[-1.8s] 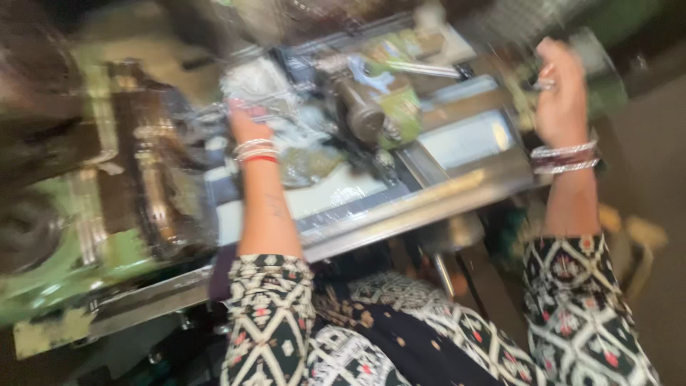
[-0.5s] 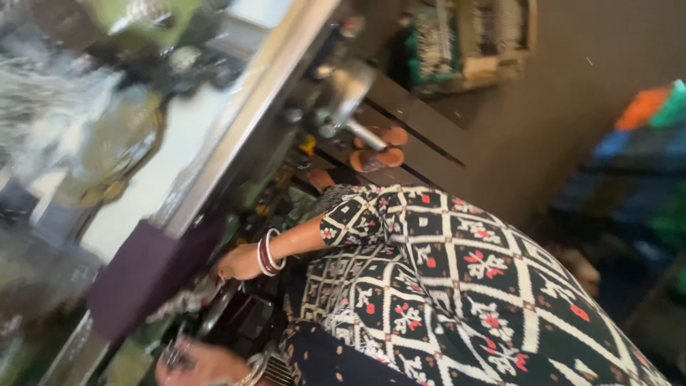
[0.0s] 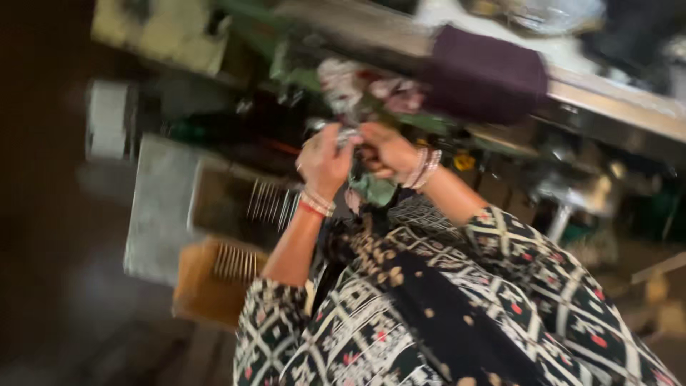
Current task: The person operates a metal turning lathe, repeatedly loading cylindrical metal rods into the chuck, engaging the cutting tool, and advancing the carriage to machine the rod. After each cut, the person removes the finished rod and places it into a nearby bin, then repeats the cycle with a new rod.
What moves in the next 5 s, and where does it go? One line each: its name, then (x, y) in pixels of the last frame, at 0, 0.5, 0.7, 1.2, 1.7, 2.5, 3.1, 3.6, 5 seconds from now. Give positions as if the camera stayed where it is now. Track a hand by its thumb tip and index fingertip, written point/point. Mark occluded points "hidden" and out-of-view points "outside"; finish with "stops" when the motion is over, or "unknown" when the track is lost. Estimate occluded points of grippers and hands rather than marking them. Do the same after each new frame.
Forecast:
steel rod: (343, 139) (328, 134) (280, 183) (222, 274) (245, 267) hidden hidden hidden hidden
steel rod: hidden hidden hidden hidden hidden (254, 197) (273, 160) (300, 185) (400, 98)
metal ring clamp (drive dog): (348, 135) (361, 101) (366, 89) (399, 79) (382, 96) (403, 112) (346, 123) (300, 139) (389, 120)
left hand: (350, 137)/(335, 125) (330, 132)/(332, 136) (295, 177)/(279, 181) (226, 268)/(221, 271) (246, 274)/(241, 270) (252, 192)/(260, 198) (280, 163)/(279, 152) (296, 147)/(294, 129) (416, 95)/(386, 114)
right hand: (362, 130)/(358, 140) (355, 101)/(356, 102) (379, 90)/(384, 93) (414, 84)/(412, 86) (396, 99)/(399, 104) (417, 114)/(418, 121) (359, 133)/(360, 138) (320, 129)/(324, 130) (549, 130)/(538, 136)

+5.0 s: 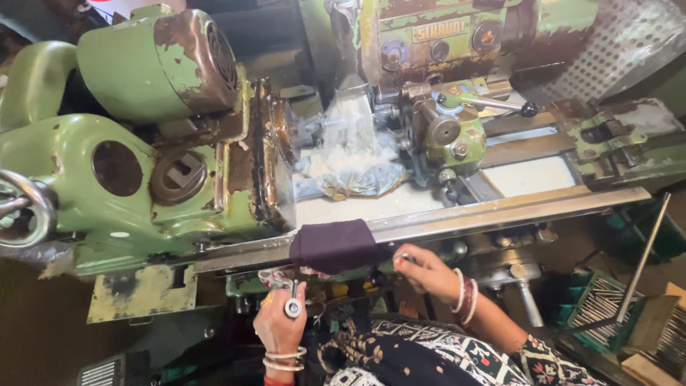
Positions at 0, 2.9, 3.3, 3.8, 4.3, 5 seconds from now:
steel rod: (294, 292) hidden (341, 117) (334, 111) (332, 112) (352, 117)
metal ring clamp (drive dog): (293, 309) hidden (343, 108) (332, 113) stops
chrome tailstock lever with black knob: (495, 104) (497, 90) (500, 97) (494, 101) (503, 94) (492, 101)
left hand: (303, 285)/(290, 306) (333, 92)/(346, 102) (344, 95)/(352, 99) (331, 98)/(341, 104) (330, 106)/(342, 116) (324, 103)/(337, 102)
right hand: (400, 263)/(399, 268) (527, 96)/(519, 93) (528, 96)/(528, 99) (525, 111)/(524, 107) (530, 95)/(526, 95) (521, 106)/(520, 105)

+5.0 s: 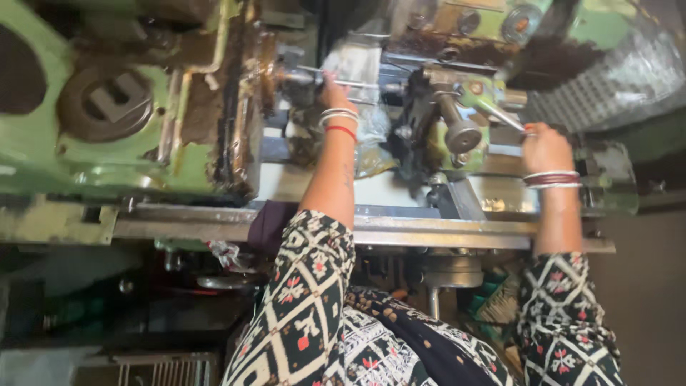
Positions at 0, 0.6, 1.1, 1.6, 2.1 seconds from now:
steel rod: (354, 101) (351, 80) (251, 172) (126, 285) (170, 333)
metal ring clamp (drive dog): hidden (324, 74) (235, 165) (124, 277) (198, 293)
left hand: (317, 56)/(332, 58) (340, 44)/(349, 51) (388, 93)/(370, 67) (135, 268)/(127, 275) (198, 307)/(176, 299)
right hand: (529, 131)/(527, 129) (601, 187)/(601, 175) (504, 216)/(503, 209) (336, 261)/(335, 262) (210, 271)/(220, 283)

